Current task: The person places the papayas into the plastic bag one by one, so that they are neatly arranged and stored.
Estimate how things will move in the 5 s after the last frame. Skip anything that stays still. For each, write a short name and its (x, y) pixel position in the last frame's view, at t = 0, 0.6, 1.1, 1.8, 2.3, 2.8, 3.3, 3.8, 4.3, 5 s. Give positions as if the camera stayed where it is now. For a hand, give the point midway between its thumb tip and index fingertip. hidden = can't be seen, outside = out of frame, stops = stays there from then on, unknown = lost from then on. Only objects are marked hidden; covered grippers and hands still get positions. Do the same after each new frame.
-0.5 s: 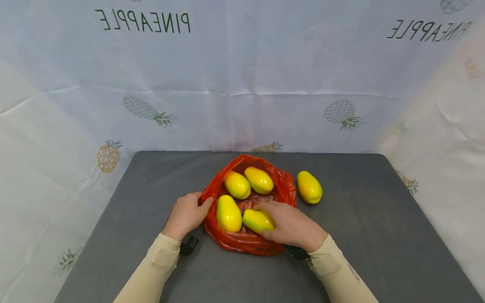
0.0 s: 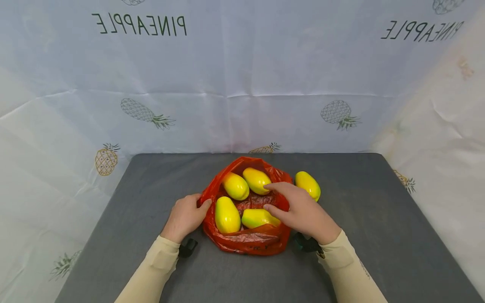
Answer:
yellow papaya: (308, 185) (306, 186) (305, 185) (306, 185) (306, 184) (307, 179) (299, 179) (291, 181) (269, 190) (262, 196)
right hand: (265, 200) (303, 176) (305, 179) (305, 182) (305, 182) (307, 177) (298, 177) (288, 180) (264, 190) (262, 196)

